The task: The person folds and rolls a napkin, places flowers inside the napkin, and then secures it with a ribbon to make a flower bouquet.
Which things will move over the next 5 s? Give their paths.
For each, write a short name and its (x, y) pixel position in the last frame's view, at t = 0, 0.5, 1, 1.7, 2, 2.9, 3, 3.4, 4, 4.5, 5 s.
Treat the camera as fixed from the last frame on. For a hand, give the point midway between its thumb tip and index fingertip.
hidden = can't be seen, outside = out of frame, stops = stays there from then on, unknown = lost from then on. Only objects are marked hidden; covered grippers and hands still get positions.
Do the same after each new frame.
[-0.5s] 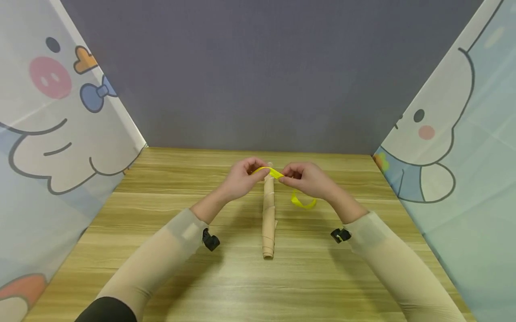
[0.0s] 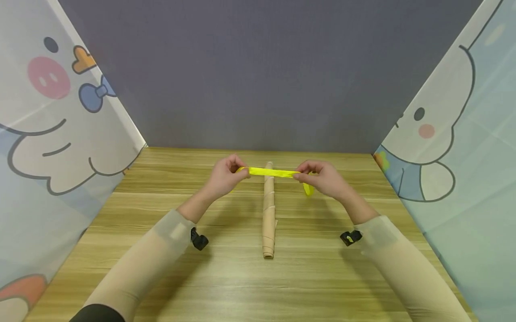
yellow ribbon: (273, 173) (273, 179) (278, 179) (273, 178) (274, 179) (273, 176) (272, 174) (271, 165) (270, 160) (276, 166) (272, 160)
left hand: (247, 172) (262, 181) (271, 183) (255, 176) (254, 181) (252, 175) (252, 173) (253, 163) (256, 159) (256, 166) (257, 162)
right hand: (296, 177) (292, 180) (286, 182) (294, 180) (294, 182) (292, 178) (293, 176) (288, 166) (284, 160) (283, 165) (284, 160)

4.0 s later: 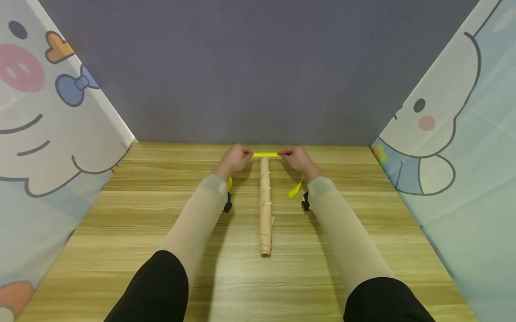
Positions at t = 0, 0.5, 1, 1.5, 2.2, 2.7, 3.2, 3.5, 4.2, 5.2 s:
yellow ribbon: (266, 155) (272, 161) (268, 155) (272, 162) (272, 167) (271, 170) (272, 177) (271, 179) (273, 181) (273, 187)
left hand: (251, 154) (251, 161) (252, 157) (250, 164) (259, 179) (261, 187) (261, 191) (262, 194) (262, 202) (261, 209)
right hand: (280, 154) (280, 160) (280, 155) (278, 163) (272, 176) (267, 187) (268, 193) (268, 194) (269, 202) (270, 210)

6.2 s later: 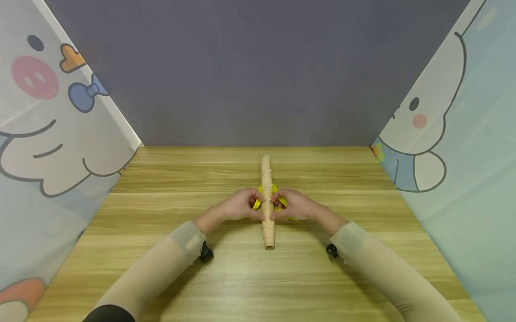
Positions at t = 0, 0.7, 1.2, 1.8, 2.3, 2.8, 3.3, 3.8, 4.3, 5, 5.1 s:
left hand: (263, 214) (262, 219) (261, 222) (241, 200) (232, 201) (231, 199) (230, 197) (232, 197) (222, 196) (219, 190) (219, 190)
right hand: (271, 214) (271, 221) (271, 223) (297, 202) (306, 198) (310, 196) (309, 194) (316, 191) (325, 192) (340, 199) (341, 199)

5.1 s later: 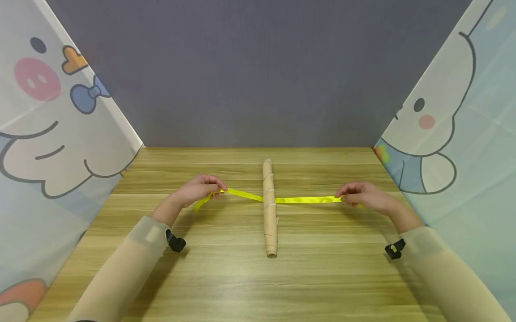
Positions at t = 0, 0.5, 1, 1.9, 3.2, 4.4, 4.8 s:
yellow ribbon: (277, 200) (276, 199) (276, 198) (268, 185) (270, 181) (269, 192) (269, 193)
left hand: (220, 191) (221, 180) (239, 167) (272, 172) (259, 169) (235, 173) (234, 173)
right hand: (343, 200) (337, 183) (311, 172) (276, 173) (283, 176) (303, 177) (307, 171)

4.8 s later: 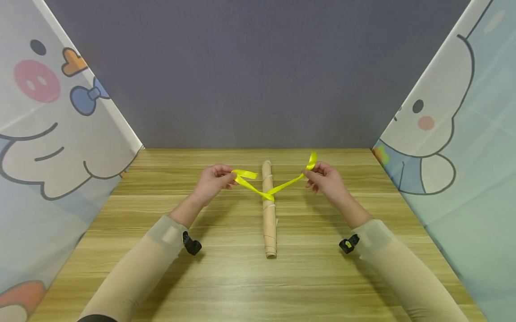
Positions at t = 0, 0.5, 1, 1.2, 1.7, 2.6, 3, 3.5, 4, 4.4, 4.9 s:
left hand: (233, 175) (233, 173) (233, 172) (235, 171) (247, 170) (252, 165) (259, 171) (267, 194) stops
right hand: (306, 173) (313, 165) (310, 164) (309, 164) (307, 164) (302, 160) (301, 160) stops

